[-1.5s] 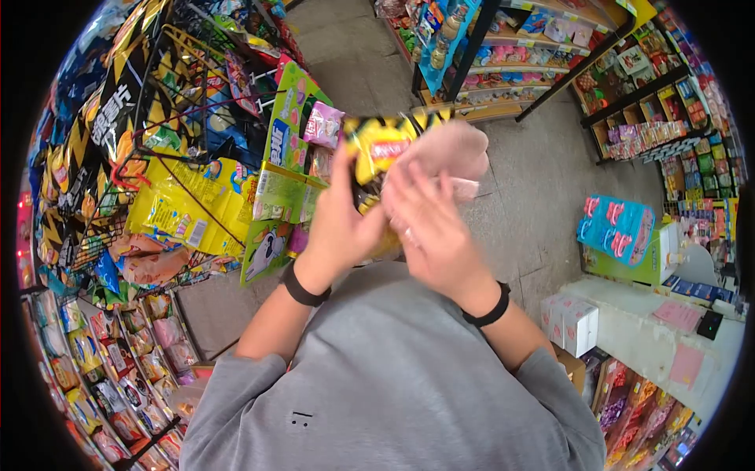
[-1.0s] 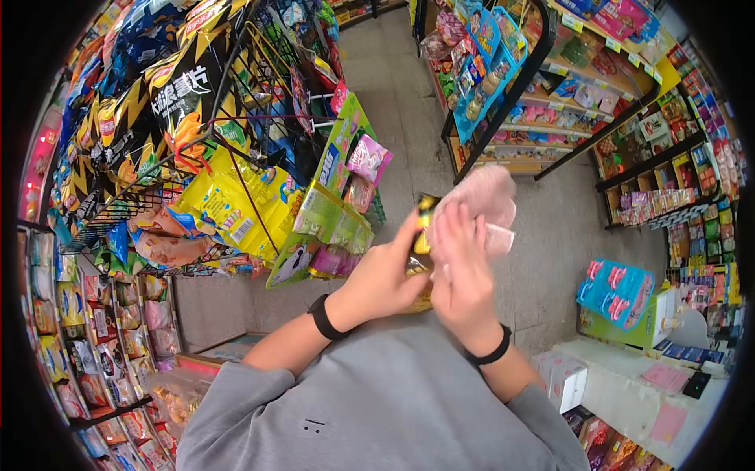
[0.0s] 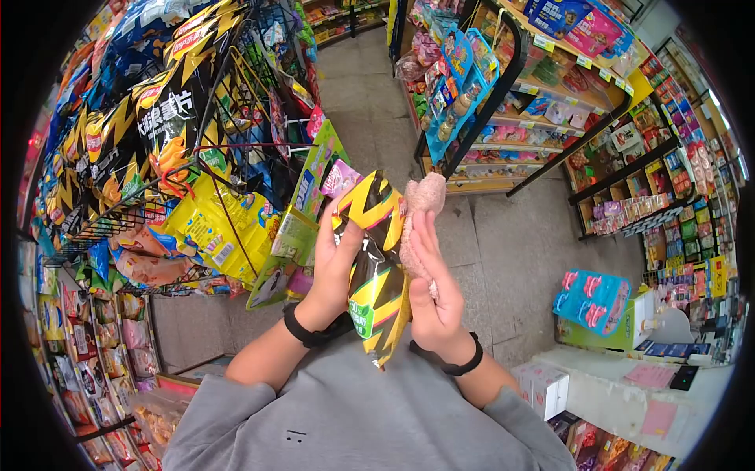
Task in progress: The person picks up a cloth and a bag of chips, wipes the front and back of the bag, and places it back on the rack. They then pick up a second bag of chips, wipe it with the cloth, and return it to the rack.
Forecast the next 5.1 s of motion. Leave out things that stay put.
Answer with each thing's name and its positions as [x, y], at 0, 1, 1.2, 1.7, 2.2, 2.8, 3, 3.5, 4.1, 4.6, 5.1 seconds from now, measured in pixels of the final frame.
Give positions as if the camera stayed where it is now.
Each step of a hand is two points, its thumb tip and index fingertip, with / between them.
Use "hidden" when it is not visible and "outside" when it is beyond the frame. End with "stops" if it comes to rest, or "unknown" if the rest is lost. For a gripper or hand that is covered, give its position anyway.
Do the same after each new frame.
pink cloth: [421, 224] [411, 305] [456, 285] [474, 258] [450, 288] [448, 284] [455, 270] [425, 306] [427, 301] [414, 222] [102, 157]
black and yellow Lay's chip bag: [374, 261] [380, 188] [378, 199] [402, 249] [362, 226] [393, 247] [391, 246] [343, 248] [281, 226] [148, 273] [91, 290]
left hand: [355, 221]/[360, 192] [342, 154]/[369, 147] [341, 167]/[337, 150] [373, 256]/[368, 204] [361, 242]/[351, 201] [392, 292]/[361, 225] [390, 298]/[366, 235] [359, 301]/[341, 246] [305, 310]/[249, 220] [177, 343]/[127, 258] [102, 342]/[87, 282]
right hand: [415, 279]/[411, 232] [426, 328]/[421, 287] [489, 284]/[470, 249] [471, 264]/[461, 230] [454, 299]/[445, 254] [460, 250]/[448, 225] [484, 239]/[472, 204] [418, 313]/[428, 259] [420, 299]/[410, 258] [401, 139]/[376, 105] [76, 152]/[90, 117]

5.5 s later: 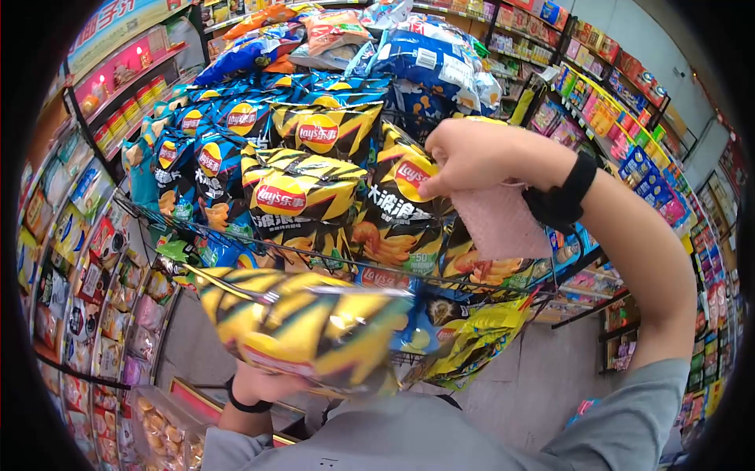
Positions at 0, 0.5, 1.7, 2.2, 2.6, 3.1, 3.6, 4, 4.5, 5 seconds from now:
pink cloth: [500, 221] [522, 277] [533, 244] [531, 252] [538, 251] [537, 228] [579, 247] [607, 261] [587, 270] [650, 342]
black and yellow Lay's chip bag: [304, 330] [190, 227] [442, 149] [404, 155] [409, 162] [426, 163] [433, 172] [409, 180] stops
black and yellow Lay's chip bag: [478, 261] [478, 261] [478, 261] [478, 261] [478, 261] [478, 261] [478, 261] [478, 261] [529, 234] [646, 267]
black and yellow Lay's chip bag: [403, 200] [404, 226] [384, 218] [384, 220] [380, 223] [378, 225] [381, 238] [413, 232] stops
left hand: [311, 391]/[297, 319] [151, 293]/[159, 253] [459, 149]/[469, 101] [417, 169]/[420, 107] [433, 190]/[442, 144] [452, 190]/[445, 169] [459, 199]/[460, 173] [469, 189]/[461, 146] [461, 221]/[446, 103] [424, 430]/[440, 380]
right hand: [431, 192]/[456, 173] [451, 242]/[466, 221] [456, 277]/[452, 236] [456, 269]/[438, 221] [458, 267]/[446, 231] [457, 250]/[448, 228] [466, 264]/[459, 238] [581, 208]/[574, 169] [565, 230]/[570, 199] [688, 296]/[697, 264]

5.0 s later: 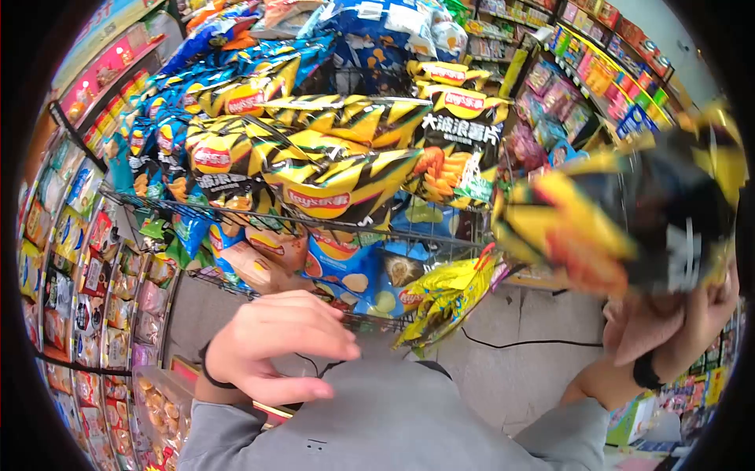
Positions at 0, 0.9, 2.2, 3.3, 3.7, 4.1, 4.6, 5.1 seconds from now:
pink cloth: [643, 324] [604, 373] [616, 281] [574, 230] [570, 228] [577, 229] [580, 244] [586, 230]
black and yellow Lay's chip bag: [631, 218] [549, 353] [582, 287] [557, 276] [537, 270] [555, 263] [534, 302] [572, 292]
left hand: [325, 400]/[343, 345] [534, 400]/[534, 335] [579, 330]/[552, 264] [590, 274]/[569, 262] [576, 262]/[552, 264] [586, 257]/[565, 253] [577, 289]/[553, 295] [601, 278]/[576, 274]
right hand: [694, 269]/[705, 228] [623, 367]/[633, 354] [589, 320]/[611, 290] [584, 272]/[581, 264] [588, 250]/[584, 247] [594, 251]/[590, 247] [599, 263]/[597, 258] [602, 253]/[598, 242]

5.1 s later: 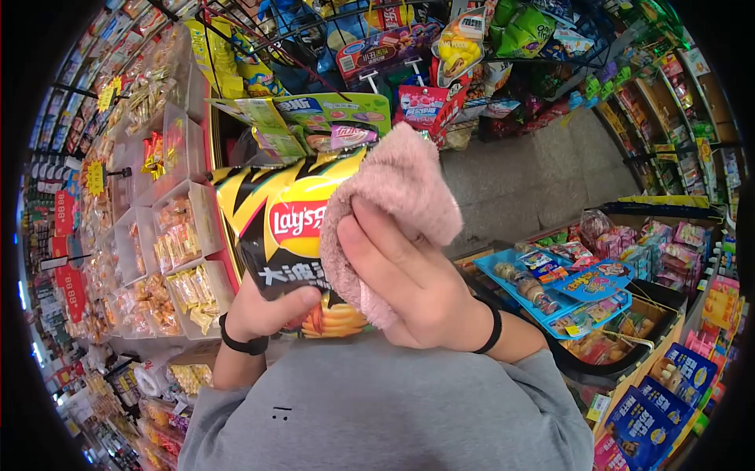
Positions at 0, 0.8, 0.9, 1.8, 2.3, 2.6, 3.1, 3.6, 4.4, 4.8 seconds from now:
pink cloth: [392, 206] [311, 239] [310, 230] [333, 211] [325, 210] [353, 178] [310, 210] [308, 226] [304, 245] [317, 208]
black and yellow Lay's chip bag: [295, 241] [210, 218] [200, 214] [232, 214] [229, 205] [276, 275] [228, 240] [269, 262] [243, 213] [285, 243]
left hand: [316, 295]/[314, 227] [171, 275]/[220, 207] [172, 280]/[219, 212] [176, 372]/[178, 302] [253, 287]/[264, 220] [295, 316]/[290, 239] [170, 288]/[208, 242] [238, 276]/[254, 225] [271, 220]/[293, 175] [252, 225]/[292, 168]
right hand: [375, 290]/[349, 229] [313, 325]/[264, 285] [309, 324]/[259, 281] [305, 308]/[269, 248] [314, 311]/[269, 259] [343, 265]/[302, 185] [312, 285]/[279, 222] [345, 272]/[297, 157] [317, 339]/[271, 277] [322, 327]/[286, 244]

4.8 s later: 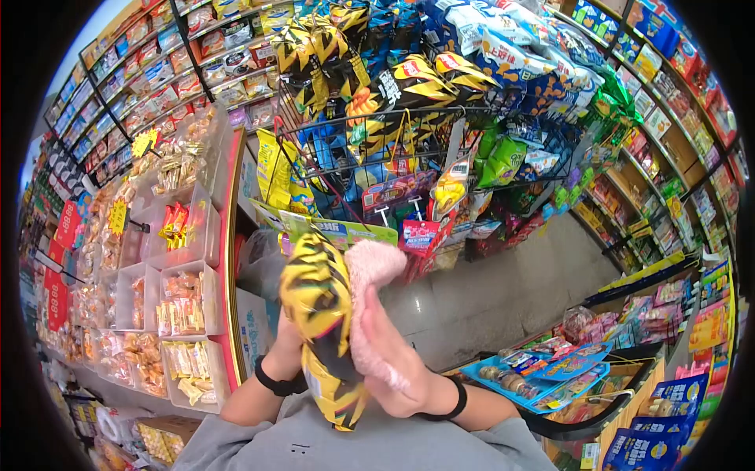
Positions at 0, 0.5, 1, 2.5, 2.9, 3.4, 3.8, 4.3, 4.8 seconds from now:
pink cloth: [370, 294] [414, 282] [413, 327] [381, 316] [407, 330] [387, 303] [393, 311] [396, 322] [407, 304]
black and yellow Lay's chip bag: [324, 324] [357, 325] [321, 272] [324, 288] [316, 274] [337, 275] [345, 280] [343, 273] [357, 285]
left hand: [309, 305]/[330, 273] [333, 324]/[352, 266] [278, 271]/[296, 237] [309, 292]/[308, 258] [297, 278]/[292, 249] [323, 285]/[323, 263] [343, 298]/[336, 270] [340, 295]/[334, 268] [360, 318]/[356, 292]
right hand: [359, 371]/[358, 309] [394, 348]/[406, 289] [410, 358]/[391, 313] [386, 360]/[368, 318] [426, 351]/[402, 320] [382, 355]/[364, 313] [381, 350]/[369, 313] [380, 362]/[362, 329] [387, 341]/[383, 301]

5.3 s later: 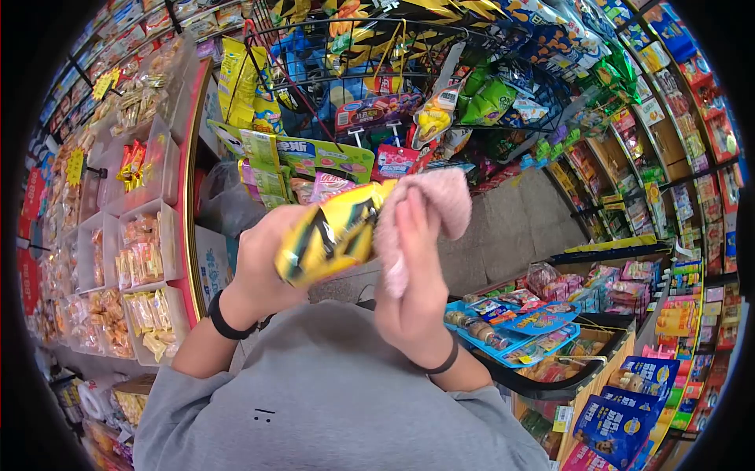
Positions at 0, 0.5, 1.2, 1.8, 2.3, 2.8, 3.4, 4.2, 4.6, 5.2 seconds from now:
pink cloth: [419, 214] [387, 225] [406, 257] [437, 254] [471, 250] [359, 259] [380, 277] [365, 278] [377, 274] [410, 246]
black and yellow Lay's chip bag: [336, 233] [310, 204] [282, 187] [313, 194] [290, 197] [297, 219] [317, 264] [323, 243] [321, 249] [339, 285]
left hand: [336, 265]/[328, 226] [305, 241]/[300, 208] [255, 169]/[283, 157] [260, 164]/[311, 157] [259, 173]/[294, 159] [272, 204]/[324, 193] [297, 219]/[343, 214] [297, 214]/[343, 203] [317, 217]/[353, 210] [322, 242]/[361, 221]
right hand: [394, 257]/[407, 204] [360, 283]/[365, 229] [431, 271]/[413, 229] [486, 280]/[468, 222] [501, 243]/[486, 247] [365, 279]/[356, 224] [403, 277]/[393, 227] [333, 337]/[324, 287] [351, 337]/[344, 279] [391, 283]/[400, 217]

